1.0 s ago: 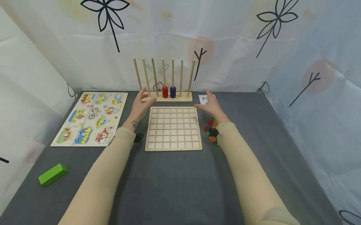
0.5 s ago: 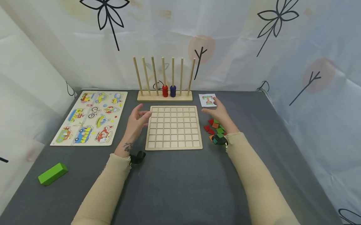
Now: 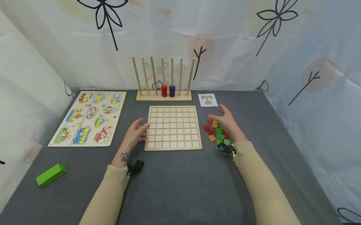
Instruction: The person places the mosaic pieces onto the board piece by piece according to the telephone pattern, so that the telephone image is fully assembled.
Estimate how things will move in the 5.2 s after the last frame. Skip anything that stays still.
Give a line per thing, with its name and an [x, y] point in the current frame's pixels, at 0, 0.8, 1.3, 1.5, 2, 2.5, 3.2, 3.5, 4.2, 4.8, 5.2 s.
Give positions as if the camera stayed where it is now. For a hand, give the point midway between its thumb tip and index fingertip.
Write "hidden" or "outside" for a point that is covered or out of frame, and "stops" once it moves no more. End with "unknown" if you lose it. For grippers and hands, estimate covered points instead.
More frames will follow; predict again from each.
green square mosaic tile: [221, 137] [221, 137] [221, 137] [220, 136] [220, 136] [201, 114] [185, 118] stops
left hand: [144, 121] [149, 132] [149, 138] stops
right hand: [214, 109] [225, 120] [222, 133] [222, 138] [222, 137] [201, 116] [185, 118] [184, 118] [185, 118] [185, 119] [189, 114]

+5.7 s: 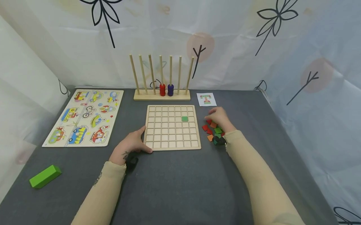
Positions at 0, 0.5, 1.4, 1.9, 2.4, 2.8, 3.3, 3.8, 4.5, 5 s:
red cut-corner mosaic tile: [209, 121] [209, 120] [194, 106] [184, 110] [183, 113] stops
right hand: [206, 116] [208, 121] [192, 106] [183, 111] [183, 113] [183, 113] [196, 106] [225, 126] [224, 121] [221, 120]

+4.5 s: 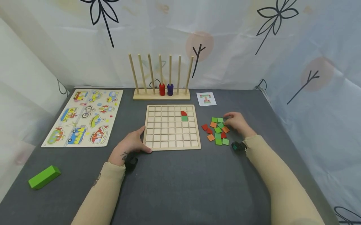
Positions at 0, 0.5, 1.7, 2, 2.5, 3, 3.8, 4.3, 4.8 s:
green square mosaic tile: [221, 120] [221, 119] [201, 104] [183, 108] [179, 112] stops
right hand: [224, 120] [221, 120] [202, 106] [185, 107] [179, 112] [178, 113] [206, 114] [225, 139] [226, 144]

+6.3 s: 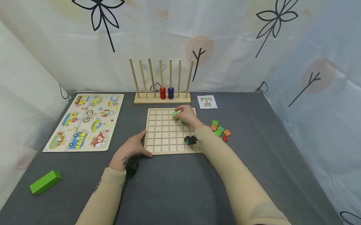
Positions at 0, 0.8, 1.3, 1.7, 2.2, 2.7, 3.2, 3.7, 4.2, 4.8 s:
green square mosaic tile: [220, 145] [220, 145] [220, 145] [220, 145] [219, 146] [219, 146] [191, 123] [169, 115] [166, 116] [165, 117]
right hand: [173, 114] [172, 113] [197, 122] [218, 140] [221, 148] [220, 147] [191, 124] [168, 115] [165, 115] [165, 114]

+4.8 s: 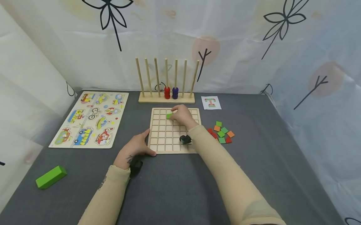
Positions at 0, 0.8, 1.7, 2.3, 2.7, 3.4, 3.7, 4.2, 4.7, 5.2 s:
red cut-corner mosaic tile: [210, 131] [209, 132] [192, 109] [163, 110] [162, 115] stops
right hand: [169, 114] [206, 128] [189, 109] [161, 108] [160, 114] [160, 116] [160, 115] [180, 104] [212, 115] [221, 124]

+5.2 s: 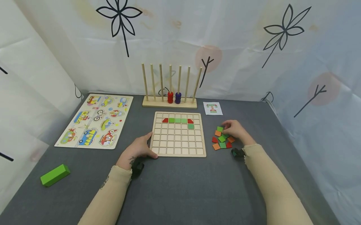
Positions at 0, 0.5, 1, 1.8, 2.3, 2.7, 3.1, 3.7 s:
green square mosaic tile: [220, 129] [219, 128] [201, 112] [167, 122] [165, 125] stops
right hand: [222, 129] [220, 130] [199, 114] [165, 122] [164, 124] [163, 124] [174, 119] [210, 122]

